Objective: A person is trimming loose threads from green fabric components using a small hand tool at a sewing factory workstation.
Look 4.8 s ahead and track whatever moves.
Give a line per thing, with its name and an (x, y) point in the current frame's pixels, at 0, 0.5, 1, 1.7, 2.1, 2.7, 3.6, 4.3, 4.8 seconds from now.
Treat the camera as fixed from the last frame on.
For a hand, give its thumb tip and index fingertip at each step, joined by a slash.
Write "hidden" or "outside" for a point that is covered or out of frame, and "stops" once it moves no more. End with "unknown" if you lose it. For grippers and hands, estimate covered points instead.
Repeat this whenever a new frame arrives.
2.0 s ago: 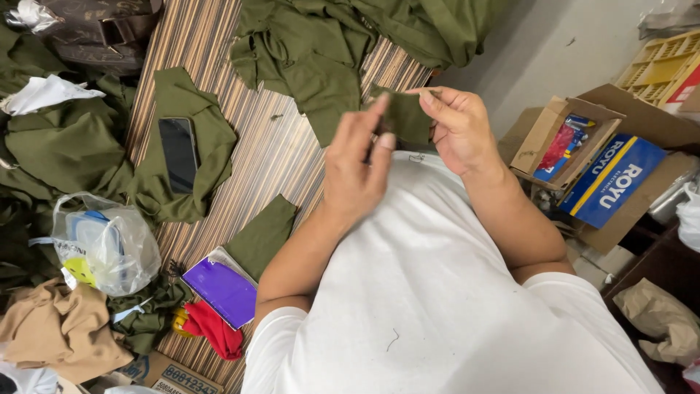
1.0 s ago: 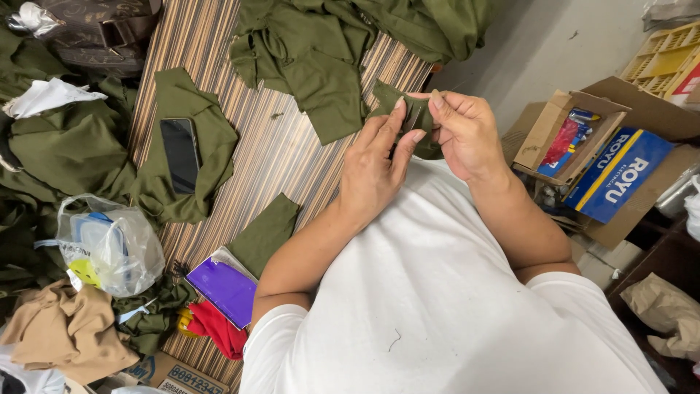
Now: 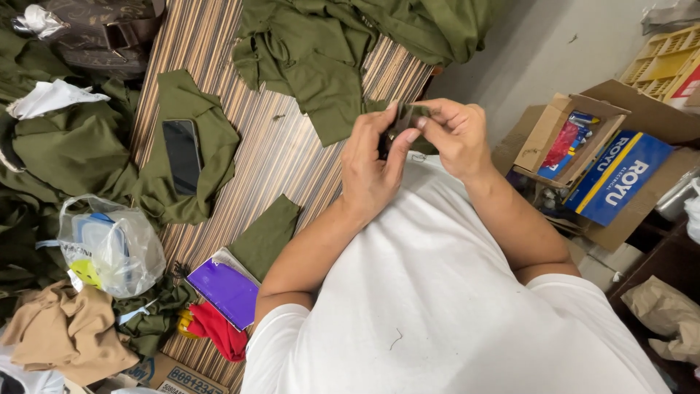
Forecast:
small olive green fabric piece: (411, 123) (410, 146) (432, 168) (423, 191) (430, 190) (436, 168) (417, 183) (426, 185) (426, 189)
blue-handled thread snips: (394, 129) (372, 133) (365, 138) hidden hidden hidden (360, 173) (414, 184) (415, 187)
left hand: (414, 133)/(394, 108) (394, 128)/(382, 103) (402, 138)/(392, 109) (412, 174)/(411, 184) (413, 181)/(420, 197) (439, 231)/(432, 215) (377, 165)/(375, 152) (419, 197)/(413, 162) (419, 198)/(413, 163)
right hand: (417, 116)/(407, 110) (424, 123)/(418, 121) (447, 144)/(431, 142) (413, 177)/(417, 173) (411, 174)/(424, 184) (416, 159)/(418, 151) (434, 151)/(420, 154) (458, 153)/(420, 151) (455, 155)/(416, 158)

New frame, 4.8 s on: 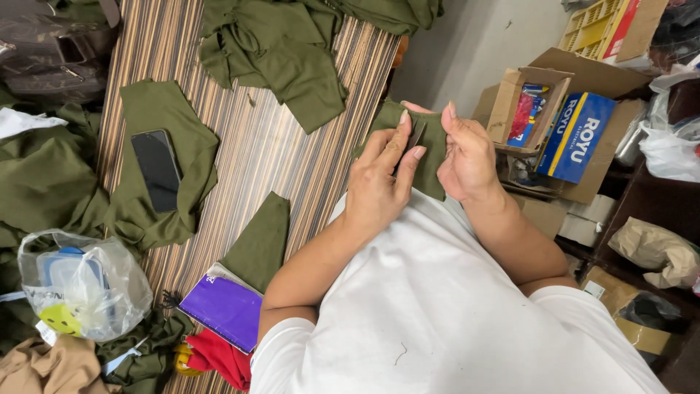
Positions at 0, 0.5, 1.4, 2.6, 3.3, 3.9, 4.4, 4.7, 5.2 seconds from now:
small olive green fabric piece: (424, 140) (425, 142) (446, 111) (415, 81) (424, 89) (390, 66) (400, 90) (396, 101) (415, 88)
blue-handled thread snips: (413, 140) (411, 141) (431, 109) (394, 85) (396, 96) (393, 98) (353, 99) (346, 100) (408, 95)
left hand: (418, 151)/(407, 116) (419, 148)/(409, 114) (437, 118)/(427, 81) (413, 86)/(397, 51) (417, 94)/(404, 61) (430, 99)/(398, 74) (369, 84)/(376, 90) (361, 86)/(367, 90) (413, 101)/(406, 62)
right hand: (446, 99)/(408, 113) (445, 98)/(409, 109) (470, 60)/(426, 78) (410, 73)/(408, 90) (419, 82)/(416, 101) (426, 90)/(424, 125) (441, 75)/(389, 52) (425, 71)/(420, 78) (430, 67)/(417, 78)

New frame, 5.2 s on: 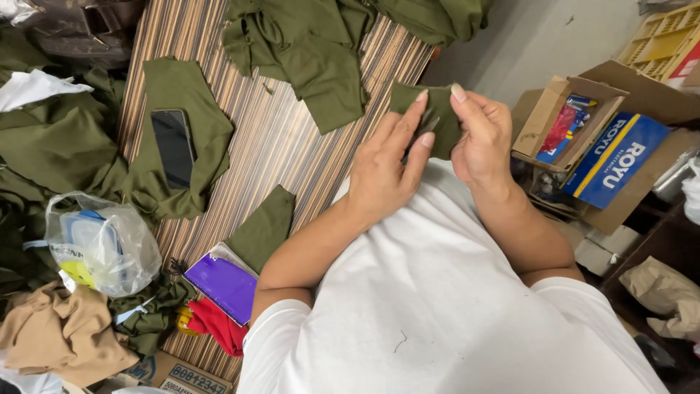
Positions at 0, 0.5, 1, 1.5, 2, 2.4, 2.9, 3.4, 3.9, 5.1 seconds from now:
small olive green fabric piece: (433, 118) (429, 116) (444, 102) (423, 124) (439, 116) (433, 111) (432, 110) (432, 107) (433, 110) (425, 169)
blue-handled thread snips: (421, 131) (406, 141) (403, 151) (362, 109) (430, 133) (431, 126) (432, 123) (432, 122) (433, 128) (419, 185)
left hand: (426, 138)/(425, 97) (442, 143)/(413, 99) (431, 145)/(427, 133) (383, 100)/(380, 88) (439, 139)/(436, 98) (439, 135)/(433, 98) (440, 133)/(433, 96) (438, 131)/(433, 93) (441, 137)/(433, 98) (434, 187)/(428, 154)
right hand: (455, 94)/(440, 101) (455, 93)/(432, 92) (462, 135)/(462, 46) (451, 103)/(445, 96) (459, 97)/(443, 90) (456, 97)/(442, 88) (454, 100)/(443, 87) (455, 94)/(443, 84) (455, 101)/(443, 89) (444, 158)/(433, 155)

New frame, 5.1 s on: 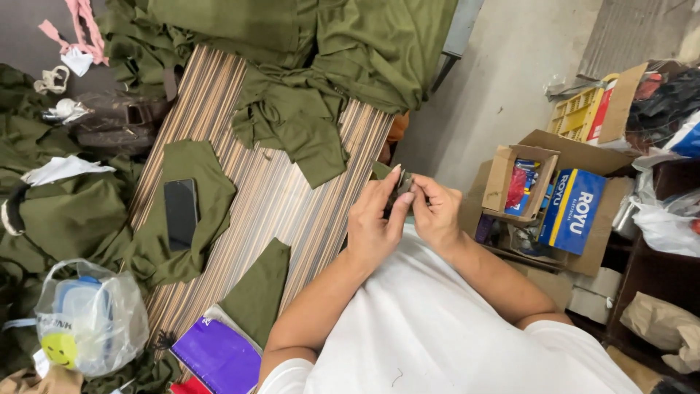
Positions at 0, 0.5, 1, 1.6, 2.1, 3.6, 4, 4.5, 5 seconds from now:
small olive green fabric piece: (400, 188) (375, 190) (386, 183) (393, 193) (396, 200) (432, 177) (413, 162) (416, 167) (434, 165)
blue-handled thread snips: (397, 194) (374, 203) (377, 197) (373, 200) (375, 205) (411, 168) (378, 147) (399, 133) (400, 113)
left hand: (409, 195)/(399, 167) (392, 203)/(380, 176) (391, 198)/(380, 171) (392, 199)/(385, 173) (393, 206)/(387, 180) (433, 164)/(431, 164) (402, 138)/(395, 146) (421, 125)/(413, 133) (401, 111)/(412, 98)
right hand: (416, 185)/(406, 183) (391, 186)/(384, 189) (402, 179)/(401, 187) (402, 181)/(401, 191) (405, 188)/(400, 196) (434, 169)/(435, 176) (425, 153)/(420, 161) (418, 157)/(428, 140) (431, 149)/(430, 118)

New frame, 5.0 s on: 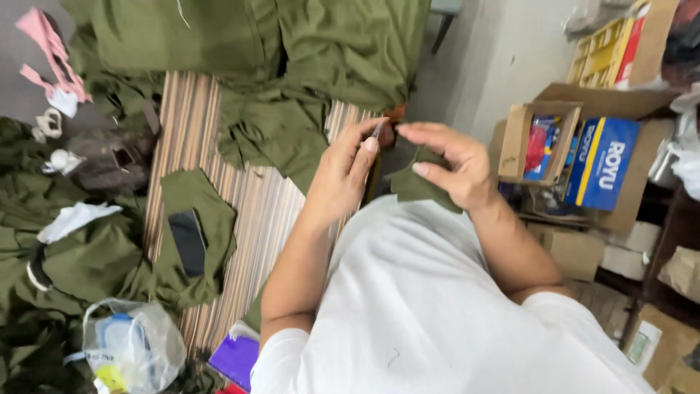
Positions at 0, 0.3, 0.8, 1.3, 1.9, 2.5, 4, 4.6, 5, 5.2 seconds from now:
small olive green fabric piece: (420, 184) (414, 190) (411, 187) (416, 189) (411, 176) (407, 163) (412, 173) (410, 164) stops
blue-handled thread snips: (373, 138) (387, 162) (377, 154) (385, 161) (350, 146) (365, 154) (362, 157) (381, 148) (370, 143) (375, 149)
left hand: (372, 137)/(384, 118) (389, 163)/(401, 160) (392, 161)/(396, 155) (390, 158)/(391, 152) (366, 134)/(365, 126) (389, 147)/(389, 147) (373, 145)/(369, 148) (399, 149)/(399, 145) (393, 141)/(392, 138) (398, 148)/(398, 151)
right hand: (415, 165)/(410, 132) (407, 182)/(404, 144) (403, 180)/(404, 127) (403, 174)/(410, 160) (409, 155)/(414, 150) (425, 138)/(422, 138) (432, 135)/(427, 146) (419, 138)/(417, 149) stops

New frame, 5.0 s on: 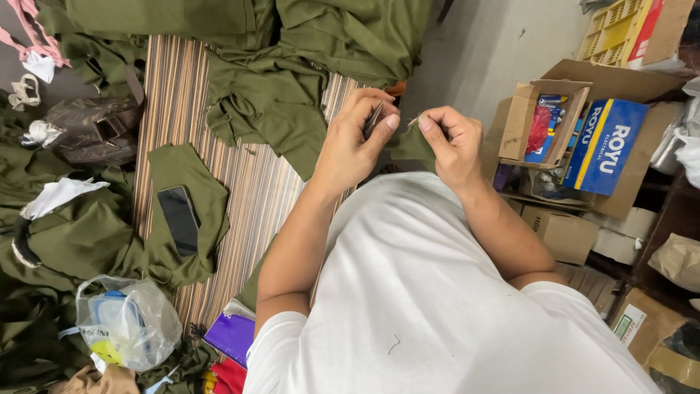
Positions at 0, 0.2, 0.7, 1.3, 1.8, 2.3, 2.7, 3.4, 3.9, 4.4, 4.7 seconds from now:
small olive green fabric piece: (411, 147) (411, 147) (408, 144) (420, 172) (418, 174) (410, 170) (402, 179) (421, 143) (414, 153) (445, 134) (506, 137)
blue-handled thread snips: (371, 121) (375, 127) (372, 130) (363, 151) (367, 162) (364, 156) (367, 163) (348, 116) (365, 123) (270, 120) (260, 105)
left hand: (395, 120)/(395, 116) (401, 127)/(400, 130) (392, 120)/(391, 127) (384, 134)/(381, 145) (386, 144)/(388, 155) (374, 135)/(387, 153) (375, 133)/(371, 150) (378, 107)/(386, 100) (402, 126)/(398, 123) (244, 78)/(263, 88) (229, 64)/(251, 80)
right hand: (424, 116)/(419, 129) (424, 116)/(419, 129) (414, 120)/(410, 128) (411, 161)/(412, 163) (399, 183)/(407, 177) (394, 189)/(397, 181) (386, 194)/(393, 186) (421, 125)/(418, 99) (419, 131)/(423, 100) (460, 100)/(465, 87) (537, 93)/(543, 85)

